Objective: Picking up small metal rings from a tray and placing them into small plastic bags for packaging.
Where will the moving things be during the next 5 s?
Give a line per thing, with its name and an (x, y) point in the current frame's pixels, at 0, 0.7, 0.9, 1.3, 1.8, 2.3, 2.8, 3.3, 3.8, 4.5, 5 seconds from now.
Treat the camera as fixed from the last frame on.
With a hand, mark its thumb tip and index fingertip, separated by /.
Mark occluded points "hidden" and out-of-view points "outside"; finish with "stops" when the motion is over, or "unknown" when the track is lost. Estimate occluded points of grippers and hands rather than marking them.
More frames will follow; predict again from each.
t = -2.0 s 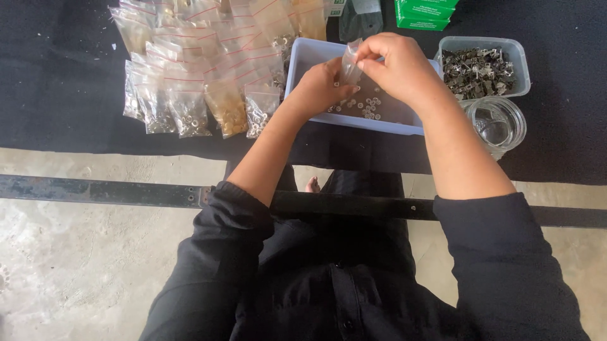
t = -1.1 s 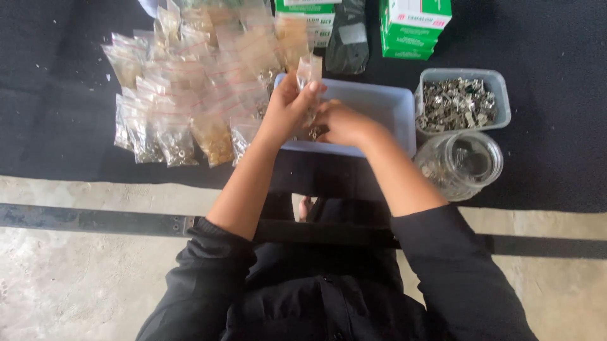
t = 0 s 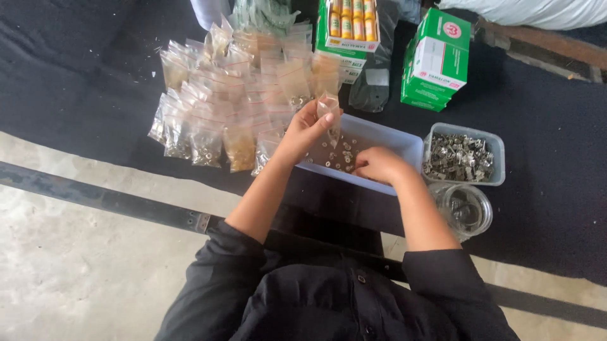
small clear zip bag: (329, 117) (335, 134) (344, 144) (343, 143) (341, 146) (339, 149) (337, 133) (333, 135) (334, 135) (338, 136) (343, 141)
bunch of small metal rings: (355, 168) (361, 167) (365, 156) (369, 143) (351, 139) hidden hidden hidden hidden hidden hidden
left hand: (334, 117)/(335, 102) (342, 144)/(339, 123) (356, 153)/(352, 132) (348, 155)/(345, 129) (347, 157)/(346, 133) (346, 156)/(345, 133) (346, 138)/(343, 122) (340, 140)/(336, 120) (340, 139)/(335, 121) (341, 142)/(337, 122) (340, 150)/(342, 128)
right hand: (354, 175)/(356, 172) (367, 170)/(362, 167) (366, 154)/(369, 149) (371, 144)/(369, 136) (360, 138)/(349, 139) (356, 137)/(342, 141) (342, 171)/(344, 145) (347, 159)/(345, 151) (341, 159)/(338, 153) (356, 173)/(358, 163) (369, 156)/(365, 153)

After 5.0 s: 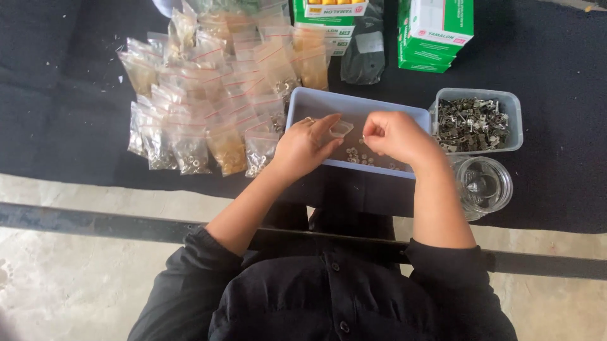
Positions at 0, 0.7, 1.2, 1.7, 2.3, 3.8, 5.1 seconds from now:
small clear zip bag: (340, 132) (340, 134) (325, 122) (301, 107) (330, 113) (331, 115) (336, 125)
left hand: (338, 142)/(336, 117) (339, 146)/(339, 120) (325, 123)/(320, 99) (303, 109)/(298, 90) (333, 117)/(330, 93) (334, 124)/(329, 102) (338, 137)/(338, 109)
right hand: (370, 144)/(365, 140) (357, 135)/(351, 131) (359, 134)/(355, 131) (305, 146)/(298, 144) (354, 159)/(356, 165) (358, 158)/(356, 152) (347, 120)/(339, 119)

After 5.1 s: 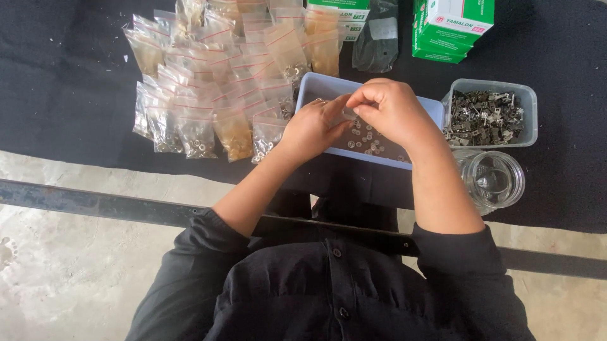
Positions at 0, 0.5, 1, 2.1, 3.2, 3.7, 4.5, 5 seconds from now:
left hand: (348, 126)/(349, 97) (349, 126)/(350, 97) (345, 115)/(342, 88) (346, 113)/(341, 86) (343, 114)/(337, 87) (343, 117)/(339, 90) (347, 126)/(343, 98) (346, 126)/(343, 98)
right hand: (359, 107)/(351, 106) (366, 110)/(357, 107) (389, 133)/(383, 126) (367, 150)/(370, 146) (372, 116)/(367, 124) (364, 135)/(362, 132) (360, 108)/(354, 100) (369, 110)/(359, 103)

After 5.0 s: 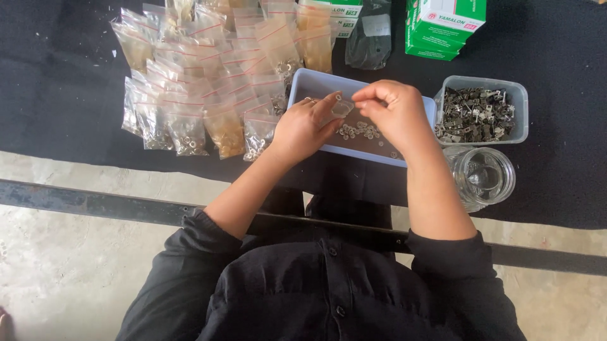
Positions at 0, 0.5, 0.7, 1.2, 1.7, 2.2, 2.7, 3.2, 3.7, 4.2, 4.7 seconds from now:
small clear zip bag: (340, 111) (341, 110) (340, 110) (340, 110) (339, 111) (339, 112) (334, 106) (337, 111) (338, 132) (355, 122) (380, 148)
left hand: (340, 122)/(337, 94) (340, 123)/(339, 88) (340, 124)/(339, 88) (339, 124)/(339, 90) (339, 125)/(339, 89) (340, 125)/(340, 91) (337, 109)/(335, 71) (338, 115)/(337, 63) (336, 109)/(354, 94) (371, 160)/(376, 153) (373, 181)/(372, 177)
right hand: (363, 106)/(353, 99) (366, 139)/(364, 120) (367, 134)/(363, 126) (372, 119)/(368, 112) (351, 98)/(354, 91) (351, 103)/(346, 97) (376, 100)/(373, 90) (345, 136)/(345, 122) (340, 163)/(344, 148) (367, 151)/(361, 153) (395, 139)/(387, 141)

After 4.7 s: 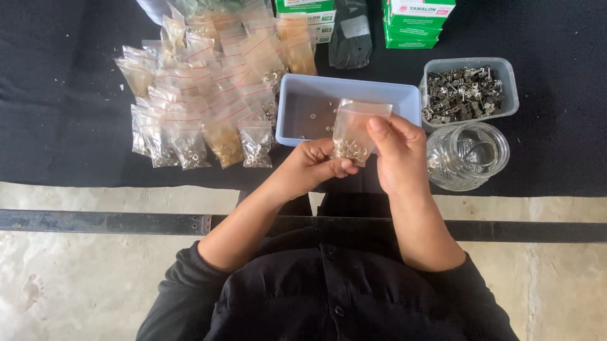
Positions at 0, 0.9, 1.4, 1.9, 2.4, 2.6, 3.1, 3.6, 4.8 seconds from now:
small clear zip bag: (358, 133) (351, 116) (311, 54) (306, 61) stops
small yellow-tinted zip bag: (223, 141) (223, 141) (223, 141) (223, 141) (223, 141) (223, 141) (223, 141) (223, 141) (326, 187)
left hand: (355, 163)/(355, 161) (315, 179)/(323, 160) (269, 209)/(273, 196) (268, 205)/(273, 191) (268, 205)/(271, 190) (268, 206)/(272, 191) (218, 171)/(220, 158) (215, 126)/(213, 130) (335, 218)/(338, 169)
right hand: (369, 122)/(363, 125) (360, 105)/(355, 108) (322, 46)/(310, 48) (314, 56)/(316, 31) (254, 89)/(260, 92) (254, 135)/(261, 122) (271, 138)/(270, 125) (330, 183)/(325, 179) (322, 201)/(322, 195)

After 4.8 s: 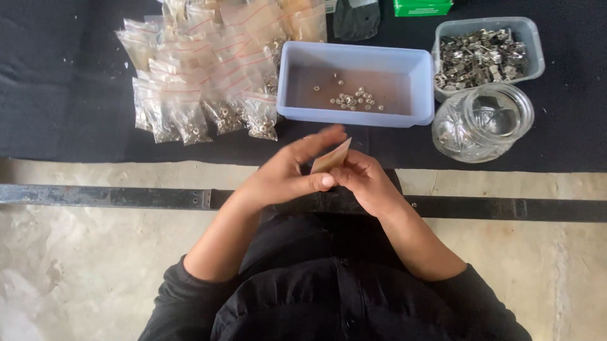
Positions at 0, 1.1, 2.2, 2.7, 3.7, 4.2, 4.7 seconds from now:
small yellow-tinted zip bag: (330, 159) (334, 173) (324, 155) (336, 147) (319, 137) stops
left hand: (335, 182)/(341, 132) (348, 183)/(346, 166) (315, 141)/(346, 131) (332, 157)/(340, 138) (314, 135)/(321, 117) stops
right hand: (324, 169)/(324, 164) (336, 178)/(337, 176) (336, 134)/(319, 142) (340, 80)/(327, 75) (346, 110)/(361, 97) (354, 114)/(351, 105) (343, 110)/(345, 107)

